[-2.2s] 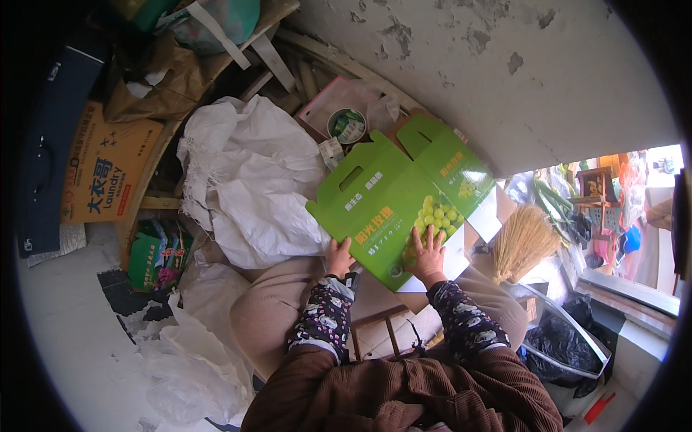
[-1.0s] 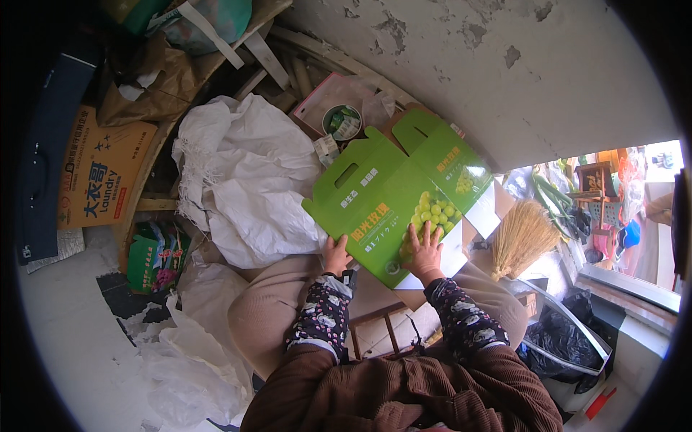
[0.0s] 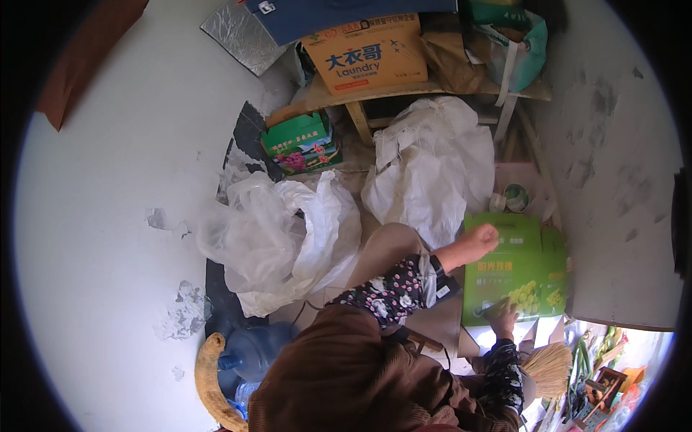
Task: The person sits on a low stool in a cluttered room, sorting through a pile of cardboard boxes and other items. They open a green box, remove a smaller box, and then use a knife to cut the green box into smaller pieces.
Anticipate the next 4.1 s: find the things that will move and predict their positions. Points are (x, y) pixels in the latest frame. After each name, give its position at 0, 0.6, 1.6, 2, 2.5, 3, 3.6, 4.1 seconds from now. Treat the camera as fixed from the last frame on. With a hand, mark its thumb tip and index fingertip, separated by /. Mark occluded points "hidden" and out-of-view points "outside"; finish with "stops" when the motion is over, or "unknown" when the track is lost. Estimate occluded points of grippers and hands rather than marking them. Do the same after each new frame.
dark green gift box with landscape print: (302, 141) (302, 141) (304, 142) (311, 144) (333, 156) (378, 164) (515, 337) (511, 351)
left hand: (495, 242)/(494, 238) (346, 159)/(343, 160) (319, 140)/(325, 133) (322, 144)/(315, 140) (325, 151)/(324, 153) (326, 129)/(327, 131) (516, 237)/(523, 236) (441, 339)/(459, 334)
right hand: (487, 314)/(509, 297) (483, 315)/(503, 298) (475, 338)/(497, 314) (474, 337)/(497, 314) (471, 329)/(494, 310) (471, 322)/(487, 310) (476, 330)/(493, 321) (525, 364)/(527, 351)

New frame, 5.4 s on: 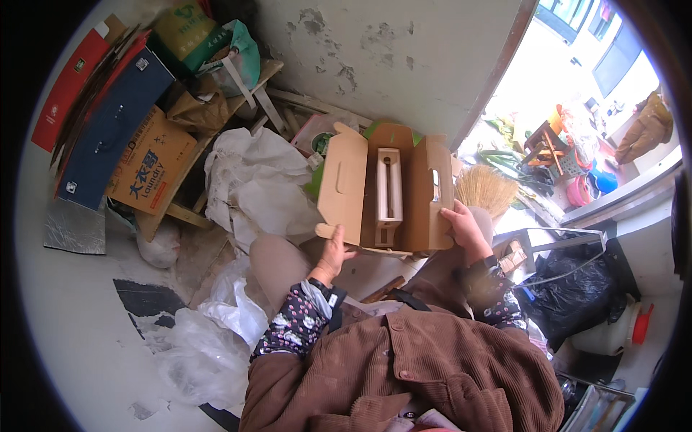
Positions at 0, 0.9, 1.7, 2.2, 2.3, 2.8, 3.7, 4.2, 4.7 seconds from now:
dark green gift box with landscape print: (387, 192) (395, 189) (388, 182) (406, 176) (416, 185) (417, 208) (396, 188) (397, 187) (403, 192)
slotted beige box insert: (388, 188) (402, 178) (410, 178) (421, 160) (419, 155) (372, 166) (219, 235) (211, 219) (201, 193)
left hand: (342, 226)/(350, 225) (359, 231)/(367, 227) (366, 228)/(372, 226) (370, 224)/(365, 210) (368, 225)/(365, 210) (354, 220)/(349, 199) (219, 238)/(227, 237) (211, 235)/(215, 233) (197, 209)/(202, 209)
right hand: (441, 210)/(438, 199) (397, 197)/(421, 180) (435, 185)/(447, 156) (446, 178)/(462, 151) (451, 177)/(465, 150) (427, 179)/(414, 166) (409, 241)/(402, 227) (409, 245)/(403, 233) (414, 254)/(412, 244)

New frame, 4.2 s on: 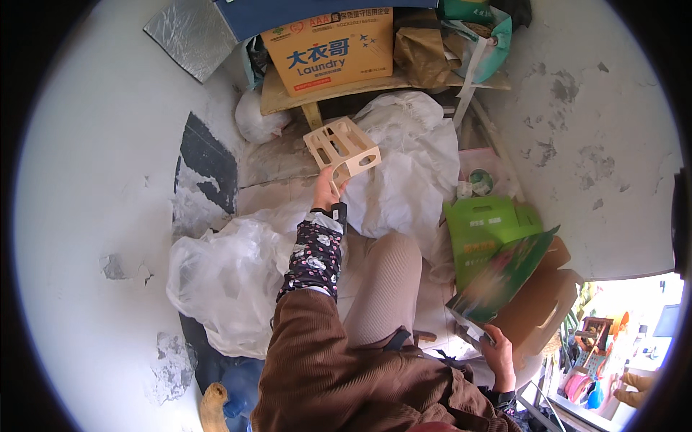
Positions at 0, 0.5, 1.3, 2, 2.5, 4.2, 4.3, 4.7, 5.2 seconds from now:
flattened light green grape carton: (487, 233) (487, 233) (487, 233) (487, 233) (487, 233) (504, 266) (500, 259) (505, 259) (493, 217)
dark green gift box with landscape print: (519, 294) (513, 294) (506, 293) (519, 292) (517, 290) (616, 330) (604, 344) (593, 348) (616, 340)
slotted beige box insert: (342, 150) (350, 116) (339, 116) (348, 112) stops
left hand: (330, 165)/(333, 165) (334, 127)/(337, 130) (318, 120)/(319, 125) (475, 264)/(478, 237) (472, 288)/(465, 282) (465, 263)/(457, 267) (464, 268)/(453, 268) (475, 275)/(470, 277) (435, 221)/(440, 217)
right hand: (483, 340)/(487, 327) (477, 348)/(481, 337) (476, 329)/(477, 320) (459, 327)/(466, 310) (519, 356)/(537, 348) (603, 370)/(604, 366) (591, 385)/(589, 384) (568, 398)/(575, 390) (577, 407)/(583, 401)

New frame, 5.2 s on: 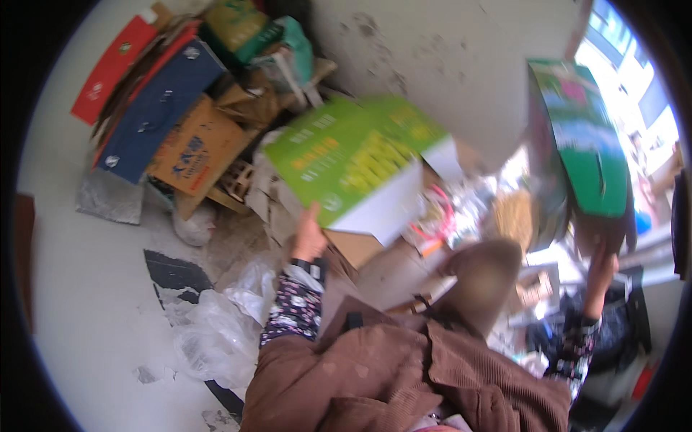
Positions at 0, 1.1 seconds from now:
flattened light green grape carton: (362, 167) (351, 139)
dark green gift box with landscape print: (578, 157) (439, 191)
left hand: (316, 205)/(322, 199) (297, 201)/(301, 198)
right hand: (601, 244)/(602, 234) (456, 195)/(462, 206)

